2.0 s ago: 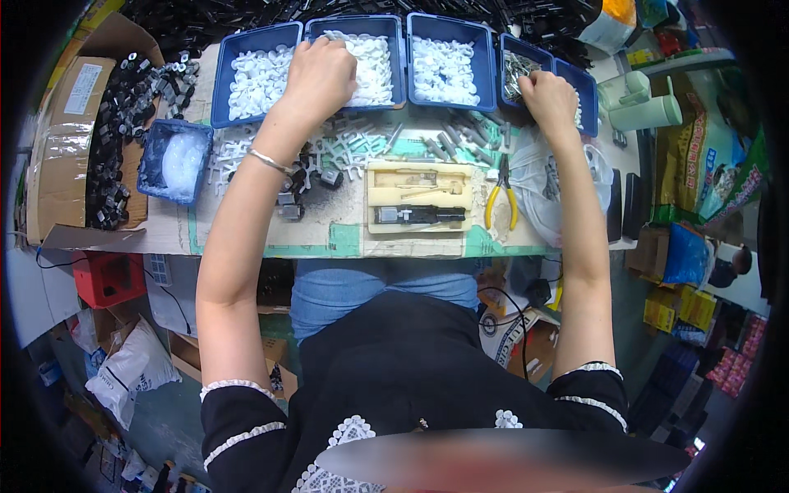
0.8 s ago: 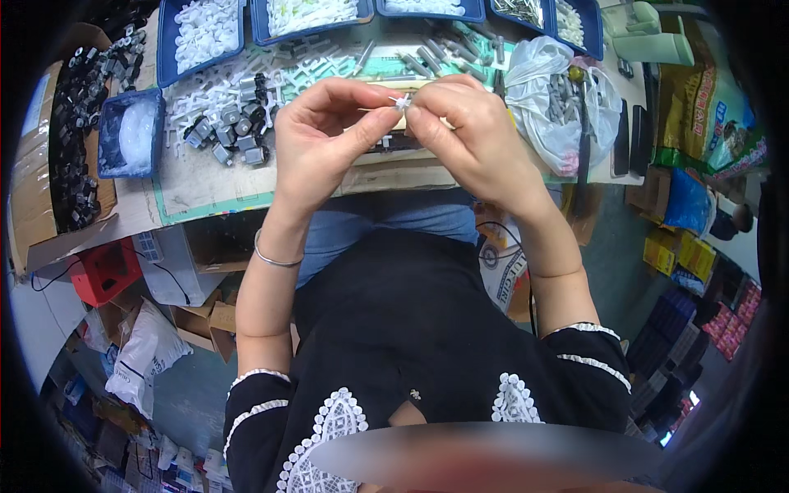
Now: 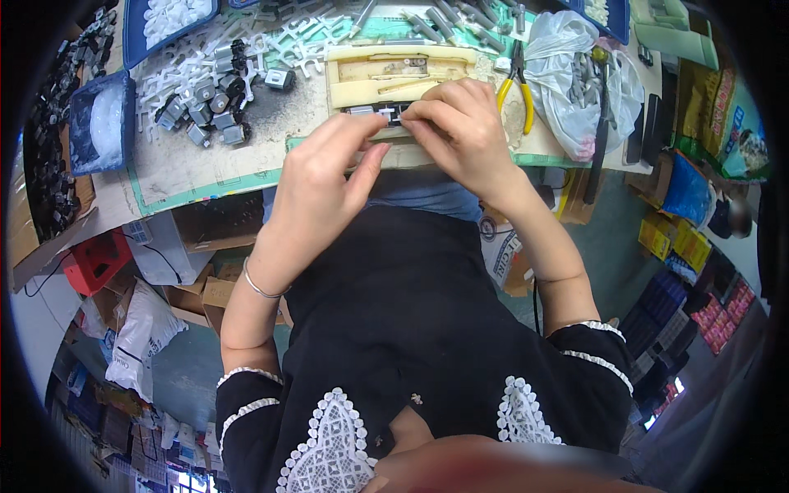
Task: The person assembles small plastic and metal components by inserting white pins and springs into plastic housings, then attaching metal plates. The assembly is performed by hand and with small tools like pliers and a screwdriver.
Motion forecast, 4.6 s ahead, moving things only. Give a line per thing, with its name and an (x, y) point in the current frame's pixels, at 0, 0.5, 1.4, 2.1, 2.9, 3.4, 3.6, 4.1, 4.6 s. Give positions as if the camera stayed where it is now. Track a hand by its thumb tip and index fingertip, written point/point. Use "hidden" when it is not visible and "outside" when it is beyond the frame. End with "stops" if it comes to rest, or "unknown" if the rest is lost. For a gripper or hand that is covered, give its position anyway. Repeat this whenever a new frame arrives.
small white plastic gear: hidden hidden hidden hidden (273, 4) (377, 73) (387, 82) (394, 120) (398, 129)
thin metal axle pin: hidden hidden hidden hidden outside (392, 74) (394, 84) (400, 119) (404, 129)
left hand: (381, 150)/(383, 124) (387, 166)/(401, 122) (295, 86)/(286, 59) (174, 10)/(174, 11) (259, 4)/outside (349, 71)/(373, 57) (372, 85)/(380, 69) (377, 126)/(375, 87) (383, 135)/(383, 90)
right hand: (416, 126)/(417, 118) (416, 128)/(412, 116) outside outside outside (403, 82)/(419, 65) (410, 89)/(422, 82) (407, 128)/(408, 108) (416, 135)/(411, 118)

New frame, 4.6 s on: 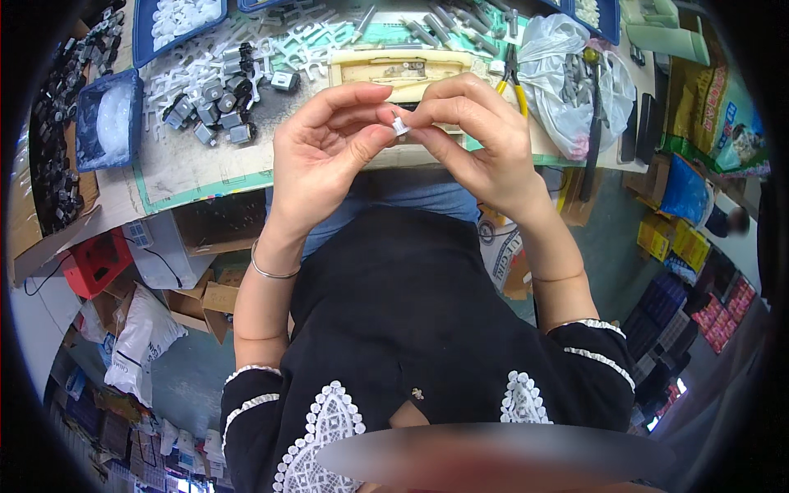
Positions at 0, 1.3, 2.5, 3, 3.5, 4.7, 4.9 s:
white T-shaped plastic plunger: hidden hidden hidden hidden hidden (310, 95) (327, 93)
left hand: (385, 133)/(385, 91) (398, 157)/(408, 130) (393, 161)/(406, 127) (309, 79)/(308, 81) (264, 71)/(263, 54) (294, 108)/(295, 94) (311, 103)/(312, 89)
right hand: (416, 133)/(411, 117) (431, 115)/(427, 103) (419, 130)/(411, 114) (497, 51)/(492, 42) (498, 57)/(494, 40) (515, 67)/(516, 56) (476, 53)/(485, 48)

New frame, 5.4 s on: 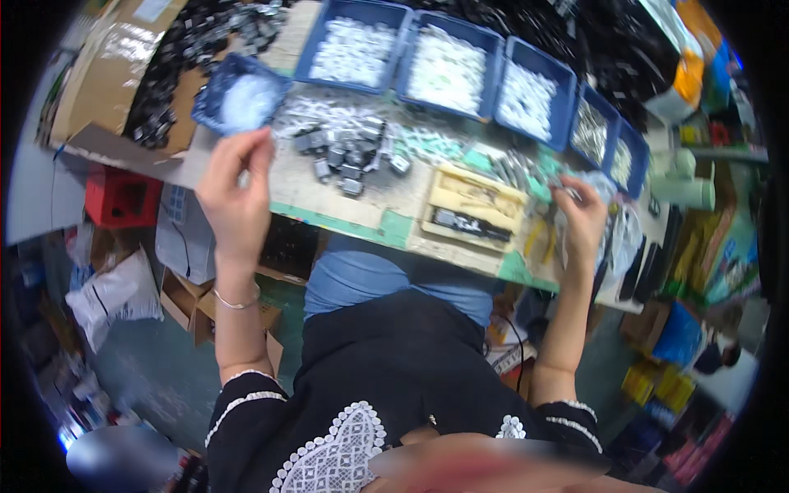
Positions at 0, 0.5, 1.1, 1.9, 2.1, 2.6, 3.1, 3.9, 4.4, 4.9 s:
white T-shaped plastic plunger: (335, 137) (262, 100) (376, 157) (462, 231) (474, 224) (474, 220) (462, 222) stops
gray plastic cylinder: (556, 184) (552, 172) (465, 180) (486, 239) (496, 233) (490, 225) stops
black plastic housing cover: hidden hidden hidden hidden hidden hidden hidden (394, 2) (460, 152) (449, 176)
left hand: (266, 145)/(264, 133) (249, 109)/(256, 104) (354, 156)/(358, 140) (443, 246)/(449, 229) (453, 245)/(462, 228) (454, 237)/(467, 221) (313, 18)/(318, 0) outside (476, 167)/(463, 135) (437, 200)/(438, 172)
right hand: (557, 191)/(561, 179) (551, 179)/(560, 166) (470, 212)/(480, 174) (493, 263)/(501, 245) (502, 255)/(511, 241) (497, 245)/(504, 230) (530, 233)/(541, 219) (533, 183)/(539, 168) (492, 189)/(495, 176) (604, 222)/(611, 218)

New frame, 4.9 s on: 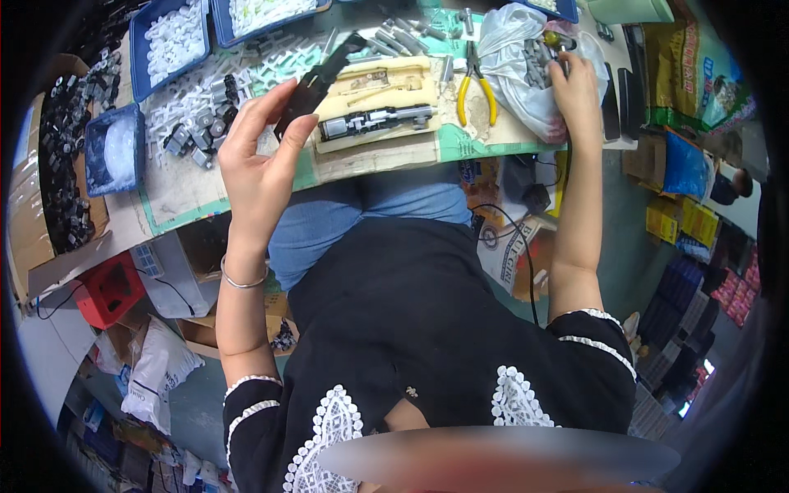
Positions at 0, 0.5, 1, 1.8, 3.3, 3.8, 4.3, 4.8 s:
black plastic housing with motor: (376, 121) (376, 121) (376, 121) (376, 121) (376, 121) (386, 119) (355, 121) (351, 124)
black plastic housing cover: (317, 84) (384, 118) (389, 121) (387, 120) (376, 117) (386, 115) (350, 122) (350, 122)
small hammer with yellow tip: (567, 86) (592, 94) (494, 129) (496, 134) (501, 51) (582, 88) stops
yellow-handled pliers: (475, 85) (475, 85) (475, 85) (475, 85) (475, 85) (475, 85) (484, 75) (411, 140)
left hand: (309, 117)/(296, 87) (365, 135)/(370, 111) (370, 134)/(370, 114) (371, 134)/(371, 110) (368, 178)/(382, 164) (379, 128)/(374, 98) (352, 109)/(357, 83) (360, 128)/(351, 102)
right hand: (553, 61)/(559, 55) (590, 45)/(592, 49) (464, 118)/(457, 100) (466, 121)/(465, 115) (484, 28)/(488, 14) (526, 89)/(532, 82) (497, 95)/(497, 110) (409, 183)/(430, 176)

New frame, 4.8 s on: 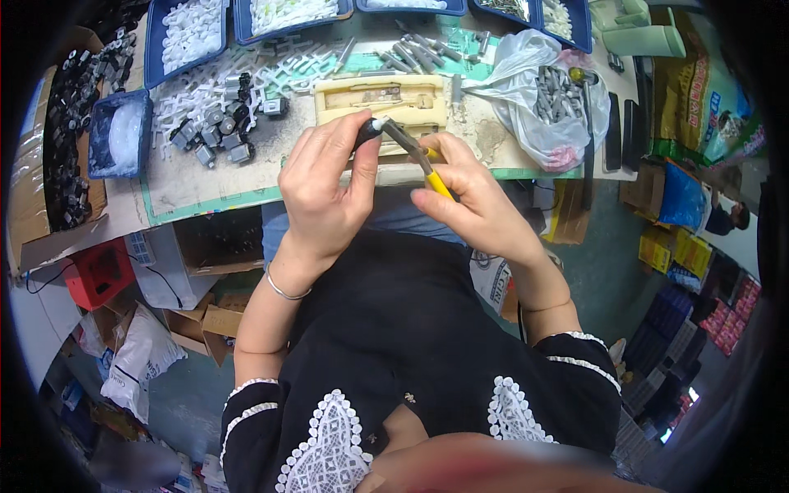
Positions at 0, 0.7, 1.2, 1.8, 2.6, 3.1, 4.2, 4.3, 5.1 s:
yellow-handled pliers: (422, 160) (497, 112) stops
black plastic housing half: hidden hidden outside outside (389, 121) (375, 137) (380, 136) stops
black plastic housing cover: hidden hidden hidden outside (288, 63) (302, 64) stops
left hand: (373, 142)/(366, 115) (273, 257)/(283, 245) (253, 219)/(251, 208) (256, 238)/(248, 235) (284, 85)/(282, 68) (283, 124)/(282, 96) (347, 158)/(337, 150) (357, 156)/(348, 143) outside
right hand: (415, 201)/(435, 196) (483, 134)/(502, 128) outside outside (436, 103)/(422, 81) (431, 134)/(411, 123) (415, 141)/(415, 136) (436, 72)/(437, 66) outside

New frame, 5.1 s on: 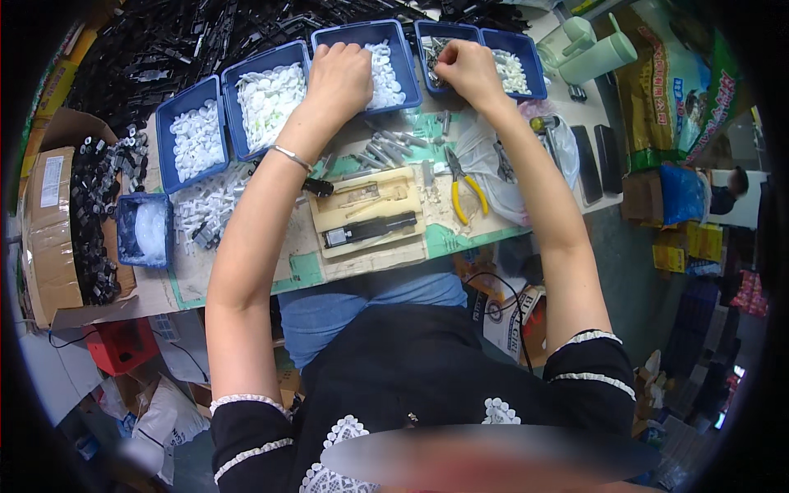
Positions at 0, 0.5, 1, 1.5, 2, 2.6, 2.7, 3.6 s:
small white plastic gear: hidden hidden (341, 156) (353, 194) (368, 246) (357, 236) stops
thin metal axle pin: hidden hidden (384, 148) (359, 198) (369, 248) hidden hidden hidden
left hand: (366, 70)/(358, 70) (368, 75)/(361, 72) (328, 161)/(344, 148) (332, 199)/(350, 188) (356, 253)/(357, 245) (346, 260)/(349, 246) (348, 261)/(352, 246) (222, 178)/(226, 160)
right hand: (441, 65)/(442, 62) (454, 58)/(456, 52) (394, 159)/(413, 157) (367, 202)/(390, 209) (377, 252)/(377, 245) (366, 234)/(365, 226) (368, 232)/(366, 225) (348, 129)/(332, 117)

